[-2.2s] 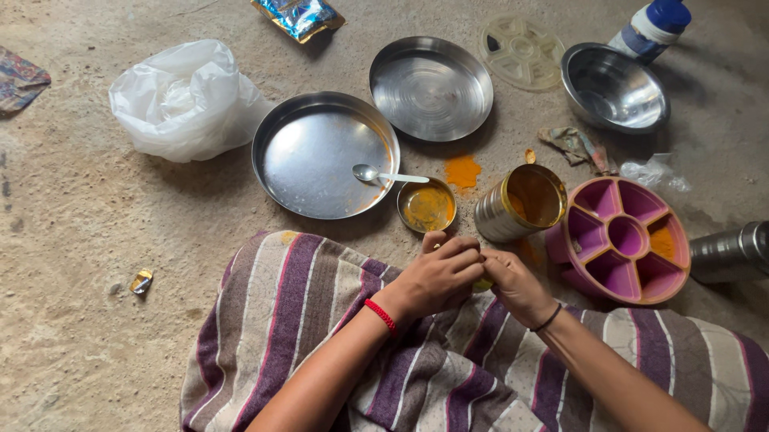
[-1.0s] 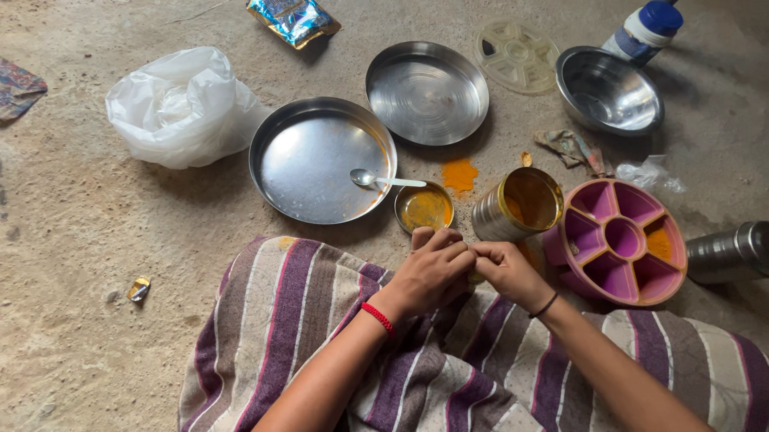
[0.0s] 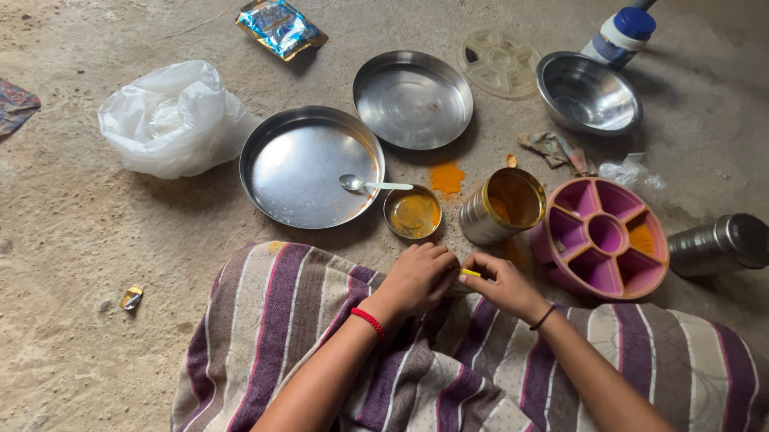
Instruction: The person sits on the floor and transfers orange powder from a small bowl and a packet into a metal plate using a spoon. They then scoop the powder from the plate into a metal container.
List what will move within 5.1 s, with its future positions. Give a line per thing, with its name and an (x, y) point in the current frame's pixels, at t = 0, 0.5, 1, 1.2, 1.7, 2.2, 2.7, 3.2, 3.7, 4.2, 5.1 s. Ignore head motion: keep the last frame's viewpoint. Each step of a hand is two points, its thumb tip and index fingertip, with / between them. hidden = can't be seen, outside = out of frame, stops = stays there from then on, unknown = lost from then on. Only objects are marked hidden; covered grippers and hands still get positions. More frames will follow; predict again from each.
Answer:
yellow and white spice packet: (461, 282) (463, 272) (472, 255) (536, 286) hidden hidden hidden (480, 248) (455, 255) (458, 250) (455, 248)
left hand: (452, 280)/(453, 267) (453, 271)/(455, 257) (466, 253)/(470, 241) (505, 281)/(508, 265) (556, 319)/(562, 300) (591, 346)/(598, 325) (592, 289)/(595, 276) (481, 243)/(485, 232) (452, 233)/(454, 230) (457, 228)/(458, 222) (447, 237)/(454, 227)
right hand: (462, 277)/(465, 275) (468, 268)/(471, 260) (484, 251)/(486, 241) (538, 280)/(545, 269) (558, 290)/(566, 279) (577, 297)/(589, 283) (587, 271)/(601, 255) (499, 253)/(501, 238) (470, 239)/(474, 233) (474, 232)/(478, 226) (509, 231)/(501, 231)

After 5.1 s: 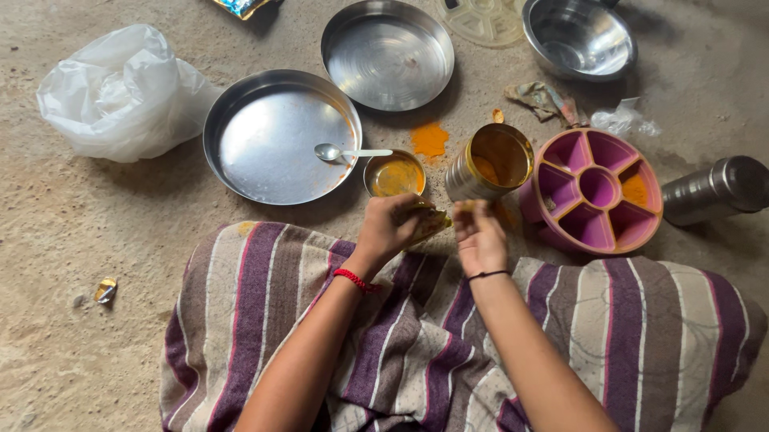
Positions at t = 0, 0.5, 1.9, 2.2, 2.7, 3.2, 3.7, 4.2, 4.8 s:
yellow and white spice packet: (429, 224) (415, 224) (306, 102) (306, 103) (298, 103) (289, 102) (283, 104) stops
left hand: (421, 213)/(427, 203) (414, 222)/(417, 210) (269, 112)/(262, 112) (268, 121)/(258, 112) (265, 126)/(261, 120) (255, 124)/(254, 116) stops
right hand: (488, 202)/(480, 203) (473, 229)/(479, 210) (330, 100)/(334, 77) (333, 106)/(334, 75) (315, 113)/(312, 78) (311, 111)/(305, 76) (301, 112)/(297, 83) (296, 116)/(297, 86) (295, 119)/(295, 86)

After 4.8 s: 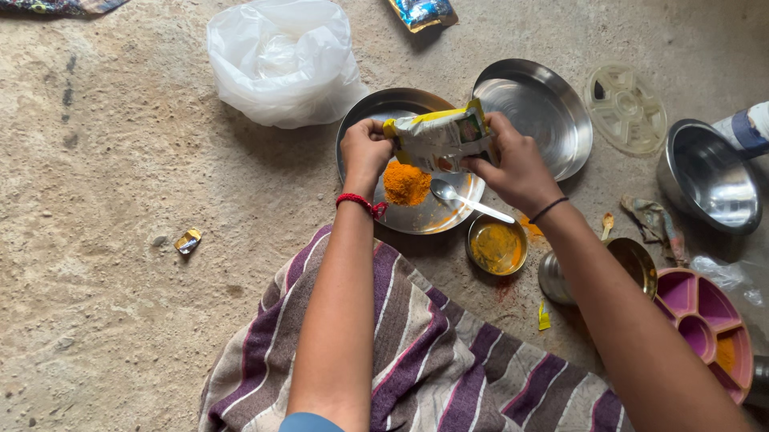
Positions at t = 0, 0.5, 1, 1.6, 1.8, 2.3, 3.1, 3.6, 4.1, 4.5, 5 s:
right hand: (462, 164)/(478, 132) (465, 163)/(477, 127) (464, 164)/(476, 125) (461, 164)/(474, 129) (463, 169)/(476, 133) (461, 172)/(473, 130) (460, 159)/(463, 132) (463, 159)/(467, 132) (479, 156)/(479, 134) (464, 163)/(469, 150) (472, 158)/(473, 146)

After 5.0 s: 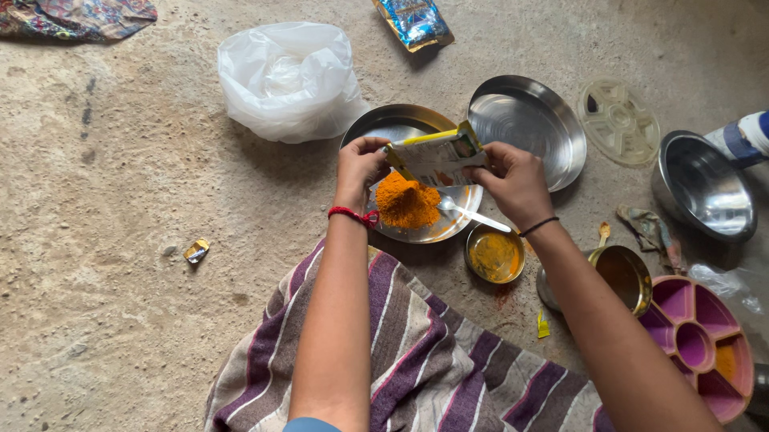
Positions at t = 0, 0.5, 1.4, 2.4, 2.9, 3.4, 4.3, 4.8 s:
yellow and white spice packet: (436, 157) (434, 155) (434, 148) (431, 154) (431, 154) (442, 156) (448, 158) (456, 151)
left hand: (384, 153)/(388, 144) (379, 148)/(383, 141) (379, 147)/(382, 138) (380, 161)/(383, 146) (379, 159)/(380, 146) (381, 138)/(390, 128) (393, 137)/(394, 122) (396, 148)/(396, 140)
right hand: (469, 171)/(470, 159) (469, 172)/(472, 160) (464, 162)/(473, 134) (463, 175)/(470, 152) (455, 180)/(467, 156) (465, 186)/(470, 175) (478, 184)/(479, 173) (485, 180)/(483, 168)

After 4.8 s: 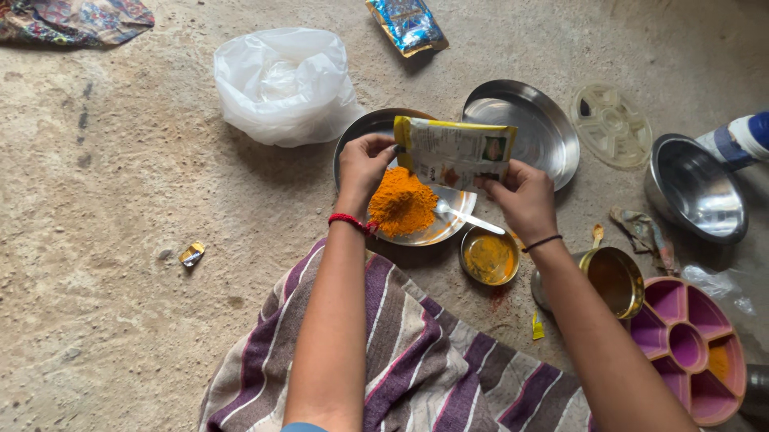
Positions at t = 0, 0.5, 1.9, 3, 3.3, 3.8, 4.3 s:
yellow and white spice packet: (454, 154) (449, 156) (446, 166) (447, 171) (445, 168) (427, 137) (423, 126)
left hand: (394, 150)/(394, 143) (397, 153)/(396, 150) (396, 132)/(393, 135) (406, 137)/(399, 122) (429, 148)/(428, 141) (397, 124)/(399, 117) (392, 123)/(395, 116)
right hand: (483, 182)/(481, 171) (478, 183)/(480, 170) (495, 153)/(497, 150) (484, 146)/(487, 150) (474, 142)/(477, 146) (472, 146)/(506, 106) (464, 158)/(515, 96)

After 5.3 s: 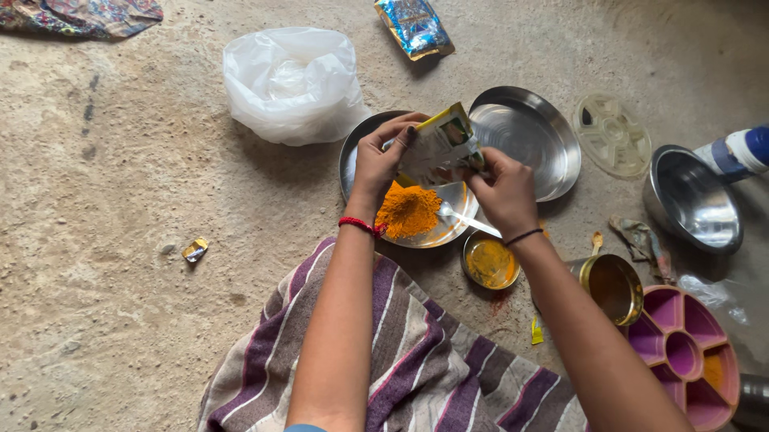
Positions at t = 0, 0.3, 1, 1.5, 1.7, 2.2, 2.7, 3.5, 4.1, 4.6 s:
yellow and white spice packet: (436, 148) (448, 141) (455, 155) (463, 159) (464, 159) (467, 159) (466, 162) (461, 161) (449, 152) (449, 147)
left hand: (413, 128)/(421, 123) (398, 131)/(396, 120) (399, 132)/(404, 132) (408, 145)/(409, 136) (409, 150)/(408, 144) (414, 153)/(411, 147) (414, 151)/(410, 144) (410, 147)/(407, 142) (412, 147)/(411, 136) (413, 146)/(411, 134)
right hand: (467, 172)/(466, 159) (477, 167)/(479, 156) (478, 160)/(480, 148) (486, 164)/(488, 159) (487, 166)/(489, 160) (486, 164)/(488, 160) (488, 166)/(491, 160) (483, 167)/(484, 163) (466, 174)/(474, 159) (473, 164)/(482, 154)

